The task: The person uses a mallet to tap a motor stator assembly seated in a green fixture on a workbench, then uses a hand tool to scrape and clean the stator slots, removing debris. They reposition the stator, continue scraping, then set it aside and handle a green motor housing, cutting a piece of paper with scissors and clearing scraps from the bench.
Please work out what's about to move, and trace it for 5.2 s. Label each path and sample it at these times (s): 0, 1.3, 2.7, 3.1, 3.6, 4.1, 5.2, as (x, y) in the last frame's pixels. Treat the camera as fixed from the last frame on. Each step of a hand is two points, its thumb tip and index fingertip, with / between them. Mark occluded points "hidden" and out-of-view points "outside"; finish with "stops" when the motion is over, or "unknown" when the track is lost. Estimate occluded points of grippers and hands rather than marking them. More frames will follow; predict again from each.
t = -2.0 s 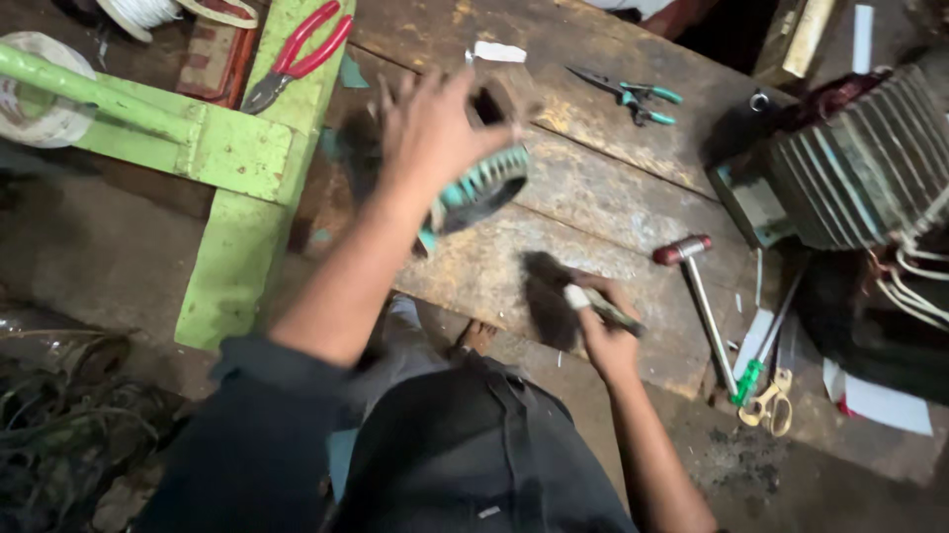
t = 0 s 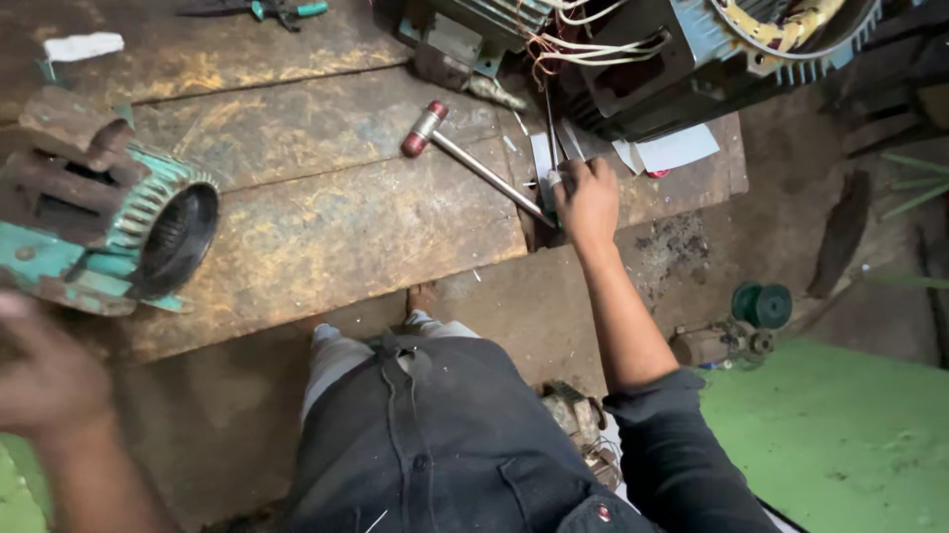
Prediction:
white paper strip: (543, 163) (548, 162) (433, 349) (439, 349) (462, 317) hidden (281, 305)
brass-handled scissors: (592, 186) (592, 186) (592, 186) (592, 186) (592, 186) (599, 190) (665, 195)
left hand: (78, 304)/(63, 286) (466, 299)/(457, 289) (416, 287)/(401, 276) (420, 291)/(410, 282) (451, 307)/(439, 297) (341, 275)/(340, 265) (275, 312)/(267, 309)
right hand: (554, 180)/(561, 164) (559, 183)/(557, 159) (448, 284)/(432, 263) (461, 292)/(442, 276) (510, 293)/(497, 269) (612, 231)/(593, 204) (619, 203)/(641, 195)

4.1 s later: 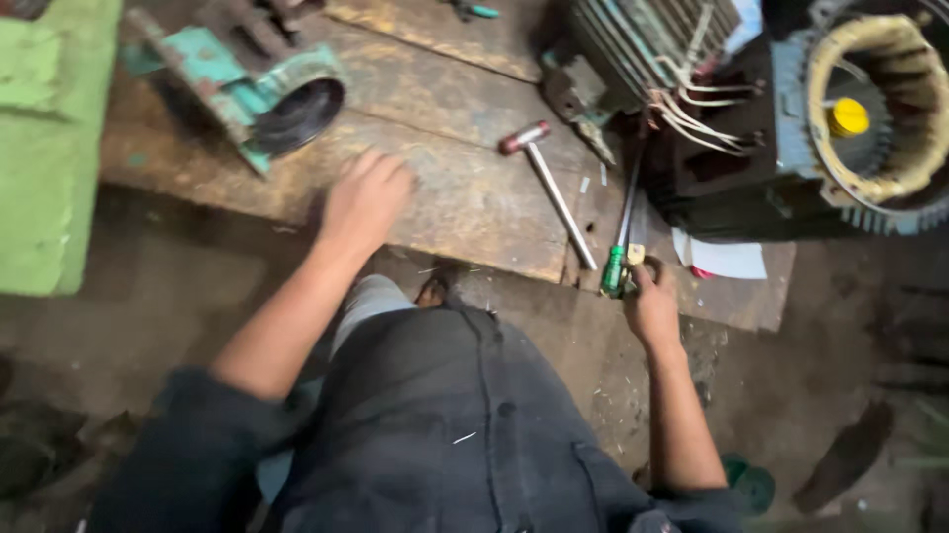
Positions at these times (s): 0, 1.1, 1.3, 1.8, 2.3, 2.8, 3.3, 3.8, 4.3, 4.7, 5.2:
white paper strip: hidden (349, 194) (370, 173) (401, 172) (401, 179) (401, 179) (427, 179) (299, 140) (304, 112) hidden hidden
brass-handled scissors: (636, 258) (685, 256) (643, 255) (468, 195) (483, 219) (484, 204) (498, 172) stops
left hand: (403, 195)/(407, 187) (340, 194)/(336, 188) (357, 179)/(360, 166) (435, 209)/(440, 191) (425, 230)/(434, 201) (436, 222)/(439, 205) (413, 172)/(413, 160) (263, 170)/(258, 155) (177, 182)/(177, 170) (187, 181)/(185, 171) (174, 142)/(173, 131)
right hand: (633, 290)/(627, 259) (653, 249)/(673, 252) (611, 251)/(628, 247) (470, 206)/(481, 187) (471, 215)/(468, 194) (468, 197)/(464, 170) (440, 196)/(442, 153) (308, 160)/(305, 125) (298, 115)/(302, 97) (292, 111)/(305, 95) (292, 123)/(299, 103)

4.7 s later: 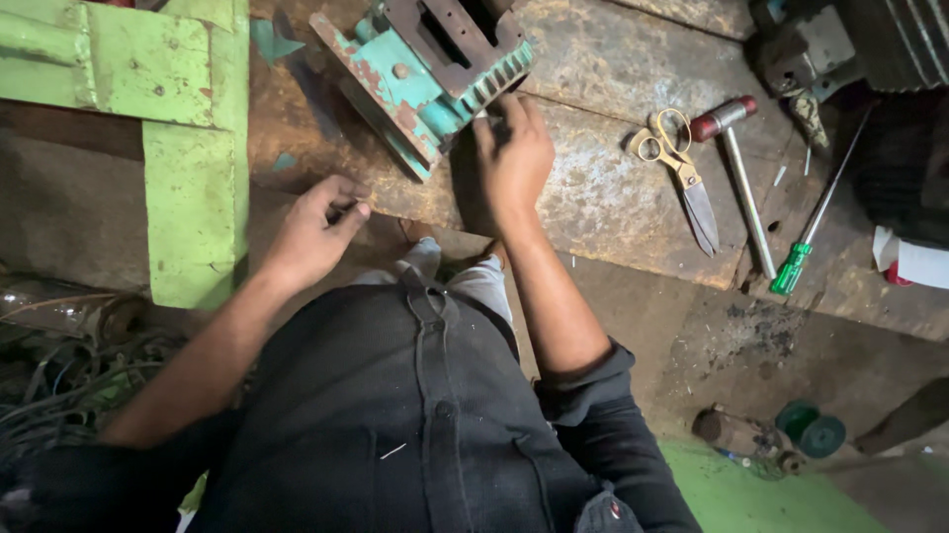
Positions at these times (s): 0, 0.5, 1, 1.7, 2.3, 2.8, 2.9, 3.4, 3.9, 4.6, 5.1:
teal motor stator housing: (430, 68) (430, 68) (430, 68) (430, 68) (430, 68) (430, 68) (430, 68) (430, 68) (457, 84) (445, 72) (445, 72)
brass-handled scissors: (687, 173) (687, 173) (687, 173) (687, 173) (686, 152) (686, 135) (686, 131) (687, 143) (722, 144) (578, 222) (512, 205)
left hand: (367, 209)/(360, 193) (360, 172)/(355, 156) (344, 105)/(343, 48) (325, 106)/(314, 59) (353, 99)/(347, 49) (363, 103)/(361, 47) (371, 106)/(374, 51) (326, 101)/(330, 60) (490, 198)/(484, 168) (520, 204)/(519, 183) (486, 133)/(522, 124)
right hand: (479, 120)/(496, 100) (481, 137)/(494, 116) (479, 144)/(488, 116) (555, 100)/(556, 81) (535, 98)/(540, 75) (571, 110)/(583, 70) (605, 120)/(623, 84) (669, 153)/(688, 119) (731, 185)/(759, 159) (610, 258)/(604, 276) (547, 229)/(543, 256)

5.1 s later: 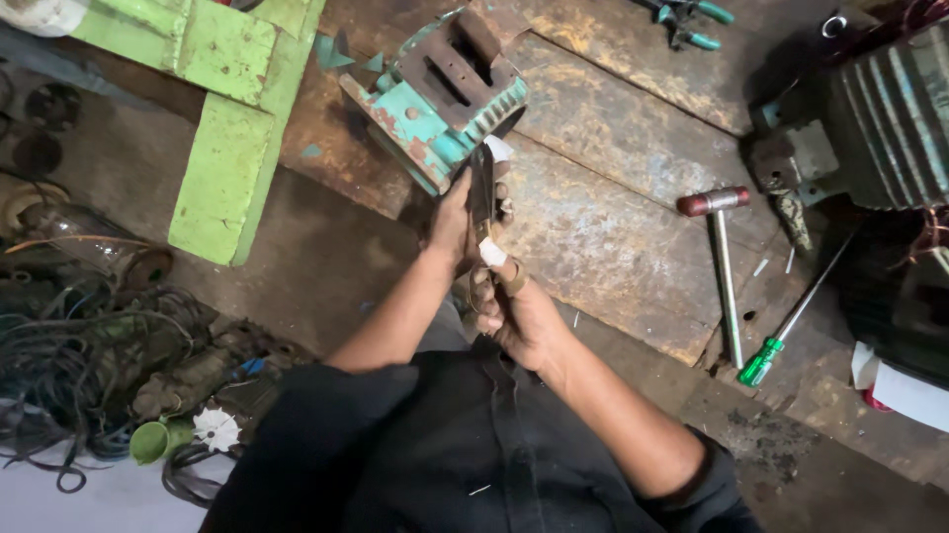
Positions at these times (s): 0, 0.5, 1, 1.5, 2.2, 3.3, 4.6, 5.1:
white paper strip: (500, 148) (500, 148) (500, 148) (500, 148) (500, 148) (500, 148) (488, 163) (442, 137)
brass-handled scissors: (486, 234) (475, 230) (484, 240) (484, 241) (481, 224) (556, 267) (584, 221) (584, 221)
left hand: (470, 163)/(506, 163) (471, 155)/(492, 169) (476, 164)/(503, 177) (476, 167)/(495, 186) (478, 154)/(499, 169) (478, 218)/(488, 222) (406, 37)/(427, 59) (406, 54)/(424, 55)
right hand: (495, 254)/(487, 279) (484, 258)/(477, 278) (495, 273)/(494, 297) (496, 275)/(490, 296) (490, 255)/(487, 275) (561, 311)/(564, 302) (503, 170)/(505, 137) (503, 182)/(518, 158)

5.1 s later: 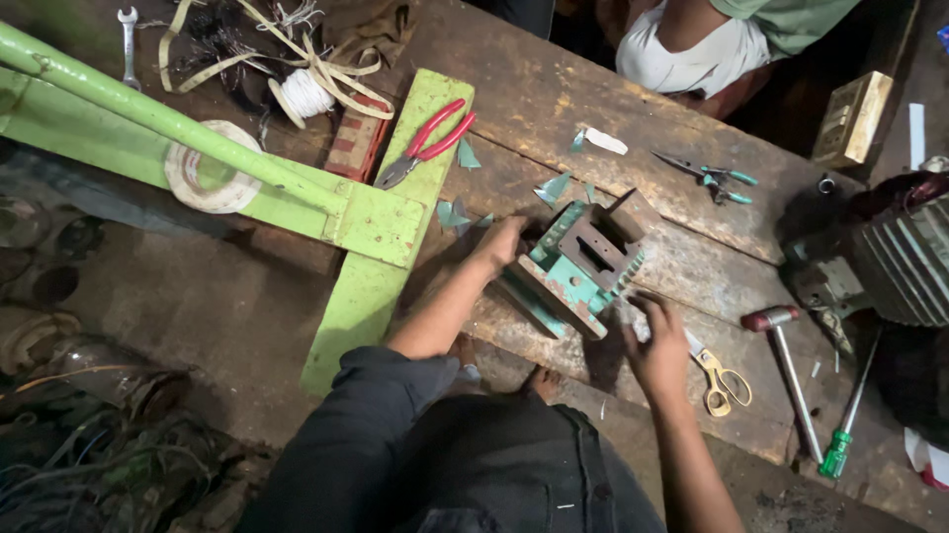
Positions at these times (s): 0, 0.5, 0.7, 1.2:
white paper strip: (574, 292) (535, 271) (519, 263) (602, 354)
brass-handled scissors: (706, 360) (713, 366) (717, 372) (706, 381)
left hand: (537, 227)/(546, 225) (527, 248)/(527, 236) (501, 257)/(491, 250) (544, 371)/(542, 358)
right hand: (628, 326)/(639, 306) (716, 407)/(728, 382) (726, 415)/(731, 392) (714, 406)/(698, 401)

